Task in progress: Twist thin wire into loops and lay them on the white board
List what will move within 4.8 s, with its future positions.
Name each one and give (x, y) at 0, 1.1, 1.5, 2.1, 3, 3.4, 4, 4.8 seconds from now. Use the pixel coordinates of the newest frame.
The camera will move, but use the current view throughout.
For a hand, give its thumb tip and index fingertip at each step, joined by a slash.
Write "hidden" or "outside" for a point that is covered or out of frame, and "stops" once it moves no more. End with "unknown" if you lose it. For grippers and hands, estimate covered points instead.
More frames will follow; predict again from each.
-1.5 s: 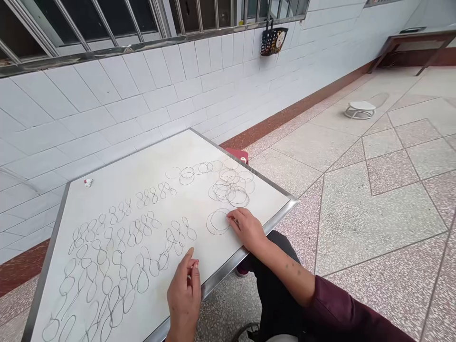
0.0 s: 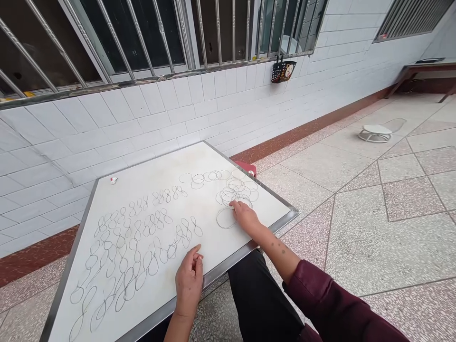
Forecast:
thin wire loop: (228, 212) (228, 211) (227, 219) (224, 274) (226, 307) (229, 321) (233, 328) (200, 310)
left hand: (200, 258)/(199, 248) (222, 209)/(219, 203) (220, 219)/(215, 214) (209, 265)/(205, 254) (212, 306)/(209, 282) (214, 316)/(214, 292) (217, 318)/(215, 290) (187, 312)/(179, 288)
right hand: (235, 210)/(231, 207) (237, 210)/(233, 210) (240, 214)/(232, 210) (225, 259)/(217, 258) (220, 296)/(210, 297) (219, 310)/(218, 318) (218, 310)/(218, 320) (212, 305)/(206, 305)

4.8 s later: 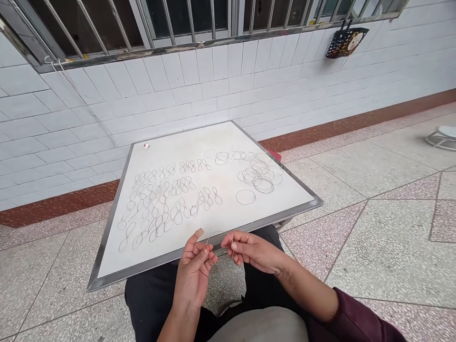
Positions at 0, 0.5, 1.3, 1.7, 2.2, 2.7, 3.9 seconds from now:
thin wire loop: (217, 250) (220, 253) (226, 258) (227, 259) (228, 268) (227, 274) (221, 264)
left hand: (209, 247)/(202, 232) (210, 249)/(199, 232) (220, 259)/(208, 237) (219, 261)/(214, 237) (225, 267)/(219, 243) (228, 271)/(224, 246) (219, 264)/(221, 244)
right hand: (230, 246)/(224, 247) (228, 262)/(213, 247) (231, 277)/(218, 248) (228, 275)/(226, 252) (230, 276)/(232, 259) (231, 277)/(230, 264) (221, 263)/(223, 263)

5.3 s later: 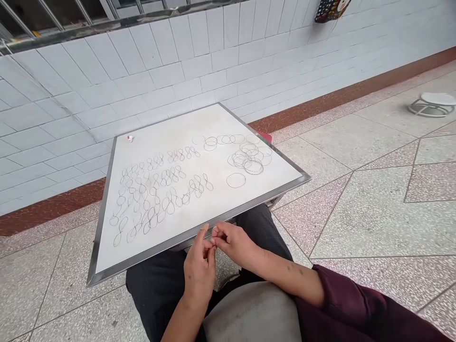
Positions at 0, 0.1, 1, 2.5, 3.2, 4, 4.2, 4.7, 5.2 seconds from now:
thin wire loop: (213, 246) (212, 245) (212, 243) (201, 239) (204, 240) (201, 239) (201, 240) (197, 241) (197, 240)
left hand: (212, 244)/(205, 225) (213, 245)/(201, 224) (215, 245)/(205, 225) (205, 240)/(195, 225) (205, 240)/(195, 224) (204, 240)/(192, 224) (202, 240)/(192, 224) stops
right hand: (214, 239)/(215, 241) (212, 241)/(213, 241) (213, 241)/(213, 242) (209, 246)/(201, 237) (209, 246)/(202, 238) (209, 246)/(202, 240) (209, 247)/(202, 241) (209, 248)/(199, 241) (210, 247)/(197, 239)

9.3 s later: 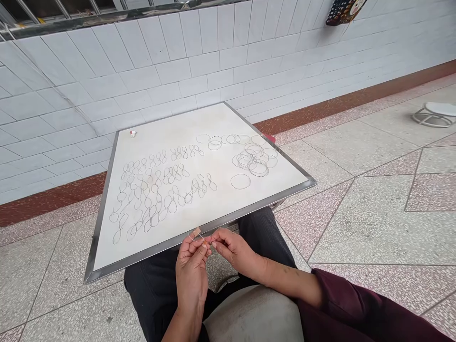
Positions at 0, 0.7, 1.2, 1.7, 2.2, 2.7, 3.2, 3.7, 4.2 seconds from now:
left hand: (206, 242)/(198, 232) (208, 244)/(200, 232) (210, 244)/(196, 227) (213, 245)/(194, 227) (215, 249)/(200, 228) (217, 251)/(205, 231) (217, 249)/(206, 230) (216, 249)/(210, 234) (214, 247)/(209, 235)

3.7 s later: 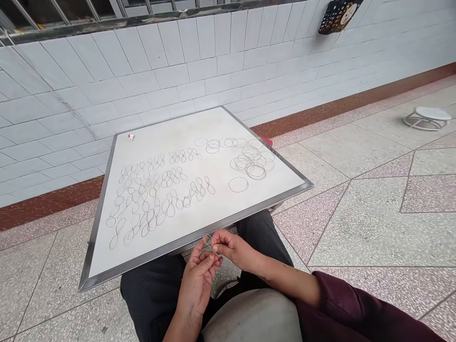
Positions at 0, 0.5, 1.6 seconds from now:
thin wire loop: (209, 246) (208, 243) (206, 234)
left hand: (215, 253)/(209, 238) (213, 251)/(208, 239) (199, 245)/(193, 236)
right hand: (212, 247)/(215, 248) (210, 244)/(215, 245) (206, 227)/(209, 227)

